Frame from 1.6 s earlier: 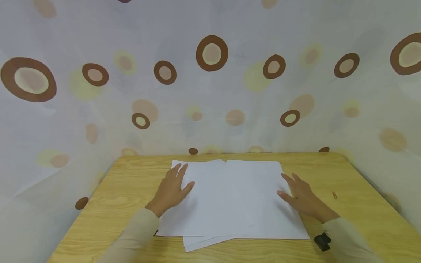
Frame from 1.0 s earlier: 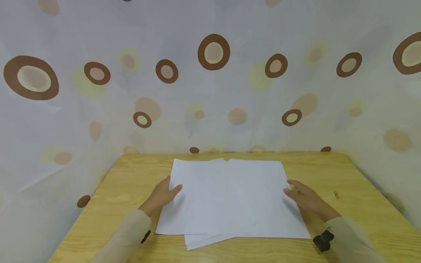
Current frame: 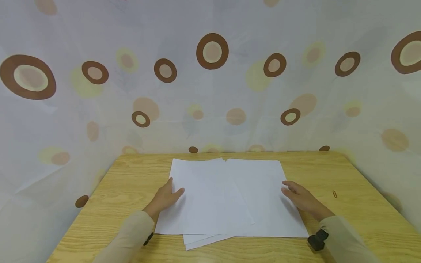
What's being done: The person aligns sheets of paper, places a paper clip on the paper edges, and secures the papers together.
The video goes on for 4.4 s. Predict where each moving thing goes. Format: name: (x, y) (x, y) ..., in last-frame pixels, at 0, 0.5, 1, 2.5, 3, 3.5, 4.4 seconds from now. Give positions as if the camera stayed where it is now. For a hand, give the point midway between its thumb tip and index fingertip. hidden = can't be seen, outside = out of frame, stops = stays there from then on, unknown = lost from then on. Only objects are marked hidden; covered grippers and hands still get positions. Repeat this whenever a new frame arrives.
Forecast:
left hand: (183, 181) (189, 182) (184, 184) (194, 188) (196, 187) (199, 185) (202, 190)

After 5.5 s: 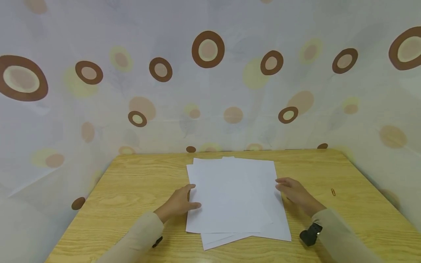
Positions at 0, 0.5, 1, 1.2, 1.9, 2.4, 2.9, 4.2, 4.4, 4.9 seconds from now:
left hand: (203, 193) (206, 193) (210, 193) (207, 195) (211, 200) (216, 200) (218, 201) (220, 205) stops

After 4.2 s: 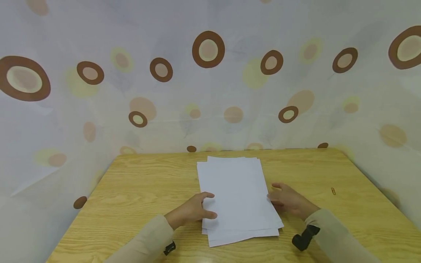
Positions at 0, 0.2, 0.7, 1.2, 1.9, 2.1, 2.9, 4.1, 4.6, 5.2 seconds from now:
stack of white paper sheets: (236, 197) (236, 196) (236, 196) (237, 191) (234, 191) (233, 191) (233, 190) (236, 178) (237, 165) (241, 152)
left hand: (221, 204) (221, 204) (221, 204) (217, 195) (205, 186) (207, 187) (208, 189) (211, 180) (212, 174) (213, 165)
right hand: (273, 187) (272, 190) (264, 195) (266, 195) (263, 195) (261, 196) (262, 192) (267, 176) (271, 169) (272, 164)

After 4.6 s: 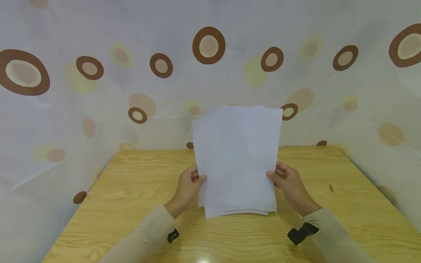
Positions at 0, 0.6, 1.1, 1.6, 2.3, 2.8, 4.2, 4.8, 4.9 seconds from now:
stack of white paper sheets: (237, 161) (240, 149) (239, 149) (236, 157) (237, 155) (235, 162) (237, 165) stops
left hand: (211, 170) (212, 162) (211, 163) (212, 171) (212, 171) (212, 173) (217, 146) (217, 153) (218, 155)
right hand: (269, 166) (271, 161) (269, 162) (264, 169) (267, 170) (264, 172) (264, 151) (263, 155) (263, 157)

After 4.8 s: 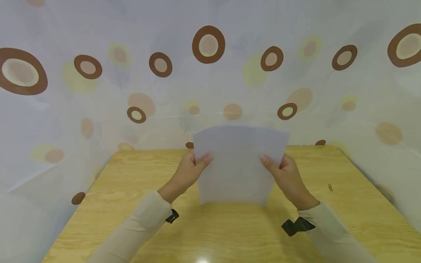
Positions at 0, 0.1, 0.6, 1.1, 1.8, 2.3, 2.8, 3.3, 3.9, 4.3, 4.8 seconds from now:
left hand: (217, 152) (218, 155) (213, 138) (209, 138) (218, 159) (219, 157) (207, 131) (207, 132) (208, 137) stops
right hand: (264, 155) (263, 156) (266, 151) (263, 147) (259, 169) (261, 169) (267, 153) (265, 151) (266, 152) (286, 157) (314, 171)

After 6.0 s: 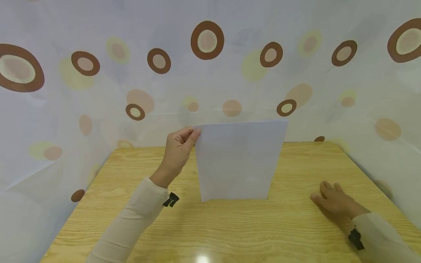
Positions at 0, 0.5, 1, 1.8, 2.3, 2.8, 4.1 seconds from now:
small red paper clip: hidden hidden hidden (291, 201) (290, 200) (290, 200) (289, 191)
right hand: (317, 187) (299, 200) (290, 204) (298, 200) (295, 199) (295, 198) (291, 188)

